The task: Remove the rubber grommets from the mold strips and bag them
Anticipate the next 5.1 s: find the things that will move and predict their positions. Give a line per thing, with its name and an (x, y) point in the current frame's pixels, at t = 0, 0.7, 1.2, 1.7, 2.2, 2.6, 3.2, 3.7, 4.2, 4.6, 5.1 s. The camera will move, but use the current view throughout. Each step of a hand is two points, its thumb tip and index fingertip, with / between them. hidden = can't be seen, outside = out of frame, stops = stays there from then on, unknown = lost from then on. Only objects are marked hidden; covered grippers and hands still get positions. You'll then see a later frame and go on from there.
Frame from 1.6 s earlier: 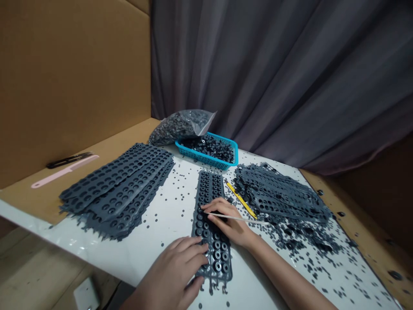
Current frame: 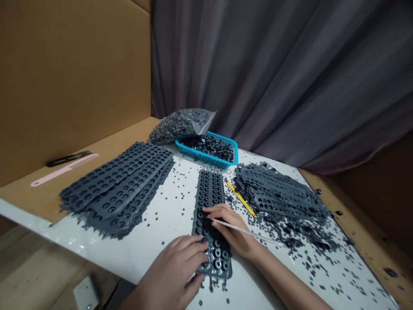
long flat white stick: (244, 231) (245, 252) (246, 242) (242, 245) (244, 263) (246, 243) (248, 244) (249, 279) (292, 219) (266, 228) (248, 240)
left hand: (198, 273)/(211, 264) (197, 273)/(211, 264) (196, 272)/(210, 261) (198, 272)/(210, 263) (200, 273)/(211, 262) (200, 272)/(211, 261) (199, 272)/(210, 261) (197, 277)/(211, 266) (187, 249)/(194, 252) (189, 250)/(196, 245) (197, 221)/(199, 222)
right hand: (214, 220)/(209, 219) (210, 230)/(204, 227) (212, 235)/(207, 233) (209, 232)/(204, 229) (215, 224)/(206, 217) (211, 238)/(205, 236) (211, 238)/(203, 235) (210, 236)/(201, 230) (252, 200)/(248, 198) (231, 211)/(227, 211) (212, 224)/(212, 226)

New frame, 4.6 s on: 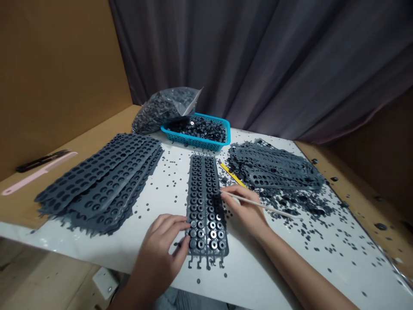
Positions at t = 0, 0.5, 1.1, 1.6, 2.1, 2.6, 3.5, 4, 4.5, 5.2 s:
dark gray rubber mold strip with grommets: (205, 207) (206, 203) stops
long flat white stick: (260, 205) (241, 219) (241, 214) (241, 208) (242, 212) (239, 223) (244, 245) (234, 258) (243, 244) (244, 254)
left hand: (183, 236)/(190, 230) (190, 207)/(193, 207) (192, 206)/(192, 209) (191, 205)/(190, 210) (190, 205)/(190, 209) (190, 205)/(190, 210) (189, 228)/(188, 219) stops
right hand: (223, 192)/(220, 193) (203, 208)/(204, 211) (203, 209)/(204, 209) (205, 208)/(205, 207) (205, 208)/(205, 208) (204, 212)/(202, 211) (204, 237)/(200, 234) (202, 235)/(202, 239) (213, 214)/(206, 211) (201, 235)/(200, 234)

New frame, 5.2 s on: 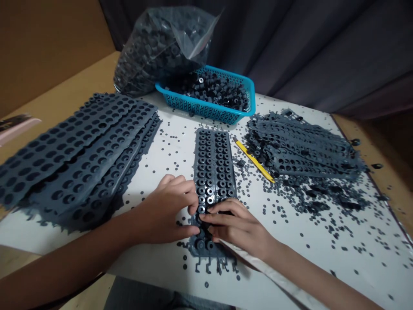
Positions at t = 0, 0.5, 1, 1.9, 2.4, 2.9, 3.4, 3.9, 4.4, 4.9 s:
long flat white stick: (274, 276) (252, 275) (300, 268) (257, 292) (295, 274) (299, 277) (262, 291) (304, 280) (302, 271) (272, 297)
left hand: (195, 226)/(191, 215) (195, 228)/(191, 214) (191, 229)/(191, 217) (192, 237)/(190, 216) (192, 238)/(190, 216) (193, 236)/(191, 217) (192, 238)/(190, 216) (192, 240)/(190, 217) (194, 243)/(191, 222) (197, 246)/(188, 233)
right hand: (211, 236)/(210, 235) (213, 225)/(213, 239) (222, 243)/(217, 240) (213, 243)/(215, 253) (227, 230)/(218, 226) (218, 254)/(213, 249) (212, 240)/(202, 236) (223, 254)/(215, 250) (221, 270)/(215, 267) (211, 260)/(215, 267)

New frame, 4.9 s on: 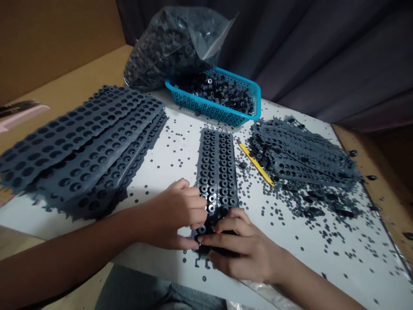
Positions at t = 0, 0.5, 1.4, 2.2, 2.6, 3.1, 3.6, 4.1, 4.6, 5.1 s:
dark gray rubber mold strip with grommets: (217, 191) (218, 189) (237, 179) (372, 177) (359, 186) (371, 186) (203, 185) (193, 189) (191, 191) (209, 170)
long flat white stick: (268, 292) (261, 297) outside outside outside outside (364, 184) outside (317, 173) (373, 192)
left hand: (197, 241)/(189, 228) (197, 241)/(197, 213) (258, 224)/(244, 221) (342, 149)/(328, 146) (342, 149)/(327, 146) (313, 153)/(302, 147) (146, 172)/(151, 151) (190, 153)/(201, 157) (200, 177)/(196, 151) (198, 137)/(211, 137)
right hand: (211, 255)/(214, 262) (218, 234)/(209, 227) (252, 244)/(260, 238) outside outside unknown

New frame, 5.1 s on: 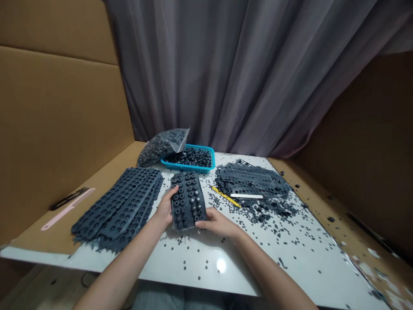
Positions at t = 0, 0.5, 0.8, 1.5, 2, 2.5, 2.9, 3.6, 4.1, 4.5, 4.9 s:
dark gray rubber mold strip with grommets: (188, 201) (191, 202) (191, 198) (190, 200) (190, 199) (194, 199) (207, 192) (203, 233) (201, 198) (200, 177) (200, 175)
left hand: (180, 187)/(188, 185) (197, 212)/(196, 201) (196, 207)/(197, 203) (195, 212)/(195, 207) (196, 213)/(198, 206) (187, 210)/(196, 212) (204, 175)/(207, 168) (211, 202)/(200, 216) unknown
right hand: (197, 224)/(200, 228) (200, 216)/(204, 225) (203, 209)/(204, 221) (204, 211)/(202, 215) (205, 206)/(206, 215) (217, 198)/(214, 204) (204, 163)/(211, 173) (208, 205)/(224, 211) (229, 143)/(226, 160) (214, 153)/(216, 162) (201, 163)/(208, 170)

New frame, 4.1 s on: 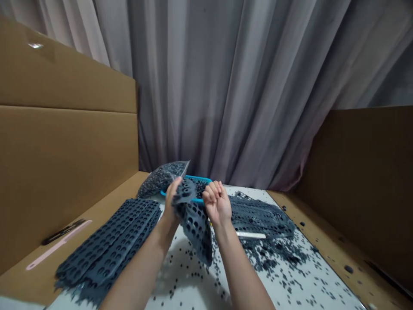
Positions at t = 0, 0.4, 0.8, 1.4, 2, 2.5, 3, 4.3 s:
dark gray rubber mold strip with grommets: (195, 231) (196, 210) (196, 208) (186, 204) (186, 200) (191, 214) (206, 216) (188, 211)
right hand: (220, 179)/(219, 193) (208, 187)/(210, 196) (197, 196)/(204, 203) (218, 177)/(216, 186) (208, 181)/(207, 176) (200, 195)/(207, 200) (218, 177)/(219, 190) (221, 178)/(219, 186)

